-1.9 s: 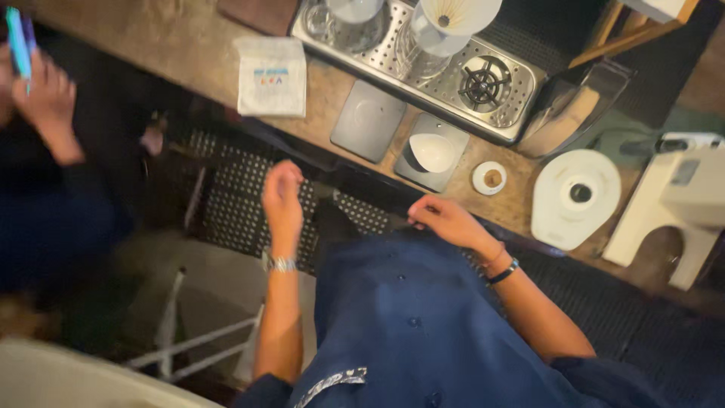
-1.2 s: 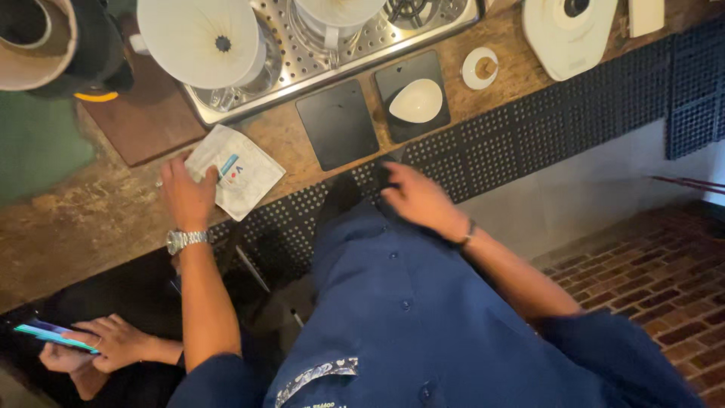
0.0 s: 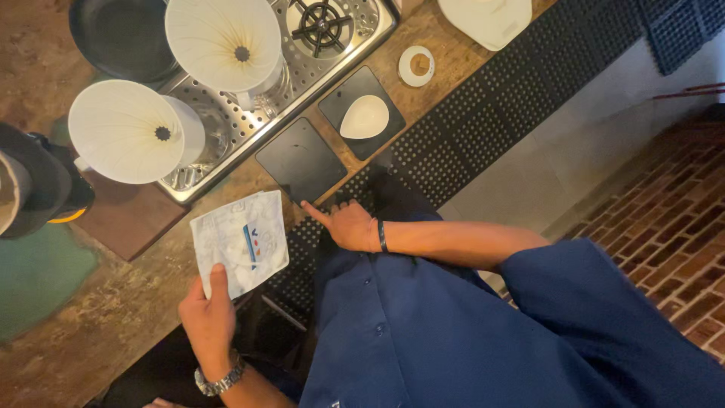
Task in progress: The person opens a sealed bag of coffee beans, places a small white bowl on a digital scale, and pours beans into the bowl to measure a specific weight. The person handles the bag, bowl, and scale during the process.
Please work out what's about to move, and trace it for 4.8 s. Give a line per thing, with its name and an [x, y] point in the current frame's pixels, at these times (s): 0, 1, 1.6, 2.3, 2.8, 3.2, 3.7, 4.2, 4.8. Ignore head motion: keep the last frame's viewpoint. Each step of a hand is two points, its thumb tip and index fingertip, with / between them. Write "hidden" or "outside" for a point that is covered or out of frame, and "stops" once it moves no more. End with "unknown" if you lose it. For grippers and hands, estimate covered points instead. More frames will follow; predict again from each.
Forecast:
white and grey coffee bean bag: [241, 244] [260, 248] [348, 213] [439, 213] [480, 202] [492, 191] [474, 181] [482, 161] [479, 169]
left hand: [219, 270]/[223, 274] [241, 271]/[245, 268] [348, 230]/[358, 217] [434, 204]/[432, 222] [469, 203]/[467, 210] [479, 201]/[474, 210] [477, 188]/[463, 201] [412, 137]/[410, 113] [390, 153]/[381, 121]
right hand: [337, 229]/[306, 203] [329, 235]/[308, 200] [357, 224]/[357, 191] [442, 213]/[446, 203] [475, 200]/[479, 201] [488, 182]/[494, 185] [471, 179]/[476, 168] [501, 148]/[496, 142] [512, 138]/[529, 122]

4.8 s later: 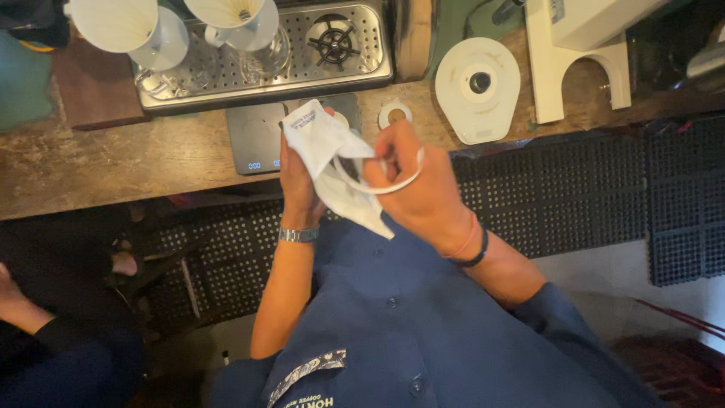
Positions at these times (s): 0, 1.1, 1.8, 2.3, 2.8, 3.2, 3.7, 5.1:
white and grey coffee bean bag: [334, 164] [365, 177] [374, 197] [352, 182] [331, 167] [325, 173] [295, 161] [239, 131]
left hand: [294, 132]/[309, 110] [287, 185]/[305, 140] [317, 193]/[348, 176] [297, 187]/[319, 162] [278, 142]/[337, 123] [259, 155]/[296, 120] [256, 158]/[274, 140] [188, 151]/[199, 142]
right hand: [372, 155]/[386, 146] [389, 206]/[372, 172] [387, 222]/[371, 176] [358, 205]/[344, 161] [363, 210]/[348, 163] [359, 225]/[347, 157] [307, 203]/[302, 158] [295, 98]/[294, 98]

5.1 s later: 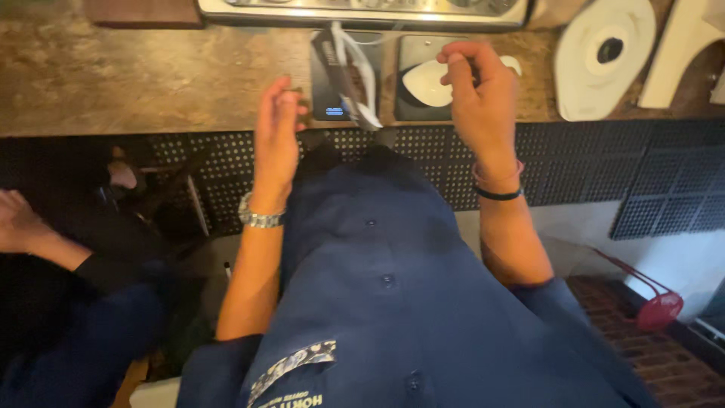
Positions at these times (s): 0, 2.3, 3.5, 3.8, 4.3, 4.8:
white and grey coffee bean bag: [349, 77] hidden [466, 209] [520, 209] outside outside
right hand: [453, 58]/[446, 54] [546, 116]/[538, 113] [460, 226]/[456, 210] [501, 259]/[499, 203] [696, 327]/[717, 244] outside

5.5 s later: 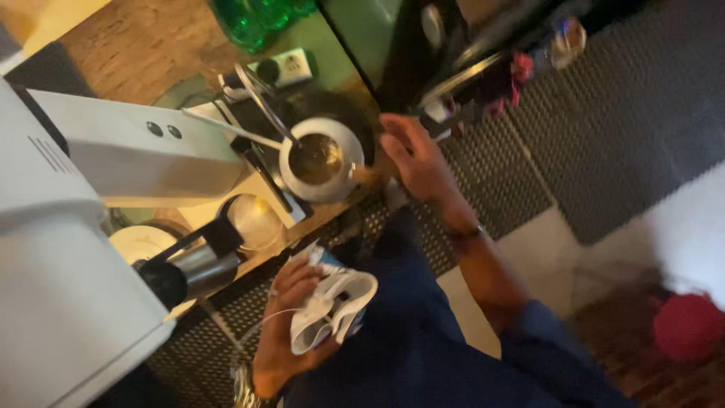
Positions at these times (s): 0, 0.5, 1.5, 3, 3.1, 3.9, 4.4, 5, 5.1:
white and grey coffee bean bag: [332, 304] [359, 276] [343, 310] outside outside outside outside outside outside
small white teardrop-shaped bowl: [20, 375] [20, 375] [20, 375] [20, 375] [20, 375] outside stops
left hand: [343, 328]/[317, 283] [394, 289]/[329, 262] [368, 325]/[312, 295] outside outside outside outside outside/[25, 394] outside/[24, 392]
right hand: [387, 142]/[384, 122] [306, 107]/[310, 91] [390, 178]/[382, 161] outside outside/[72, 399] outside outside outside outside

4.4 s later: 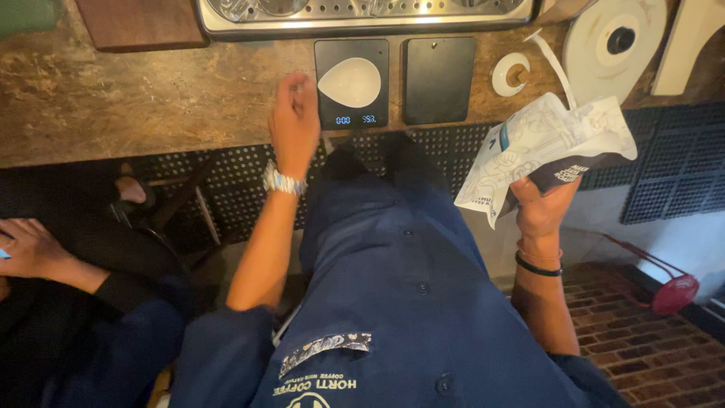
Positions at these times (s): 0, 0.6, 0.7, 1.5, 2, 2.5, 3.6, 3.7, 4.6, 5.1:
white and grey coffee bean bag: [544, 153] [525, 160] [524, 162] [425, 136] [399, 124] [387, 94] [379, 96] [380, 93] [383, 98] [386, 93]
left hand: [319, 91]/[308, 82] [380, 164]/[379, 120] [381, 161]/[378, 117] [317, 131]/[312, 121] [347, 110]/[351, 84] [334, 138]/[341, 138] [384, 141]/[391, 143] [386, 141]/[394, 144] [389, 146]/[399, 153] [396, 147]/[405, 152]
right hand: [513, 177]/[546, 140] [490, 183]/[529, 148] [491, 184]/[534, 146] [427, 162]/[443, 102] [417, 156]/[413, 92] [406, 129]/[397, 62] [400, 116]/[387, 61] [398, 118]/[385, 63] [401, 121]/[384, 64] [409, 117]/[388, 58]

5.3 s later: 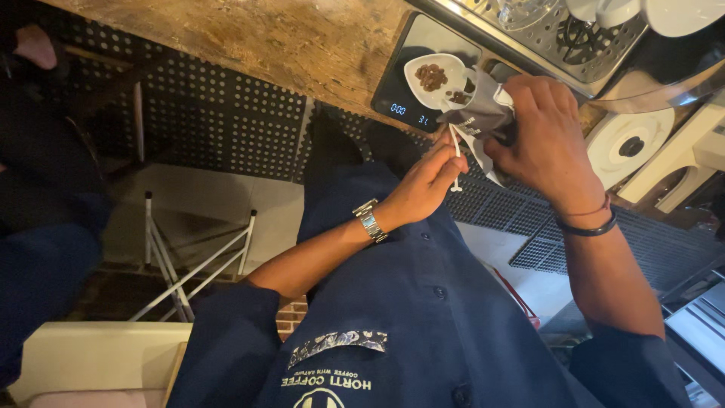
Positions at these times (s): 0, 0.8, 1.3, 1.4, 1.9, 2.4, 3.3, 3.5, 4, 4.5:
right hand: [490, 145]/[506, 83] [479, 144]/[501, 77] [483, 150]/[509, 85] [483, 148]/[508, 84] [484, 147]/[507, 84] [484, 147]/[509, 87] [477, 142]/[513, 68] [475, 143]/[505, 68] [479, 147]/[509, 79] [481, 147]/[506, 84]

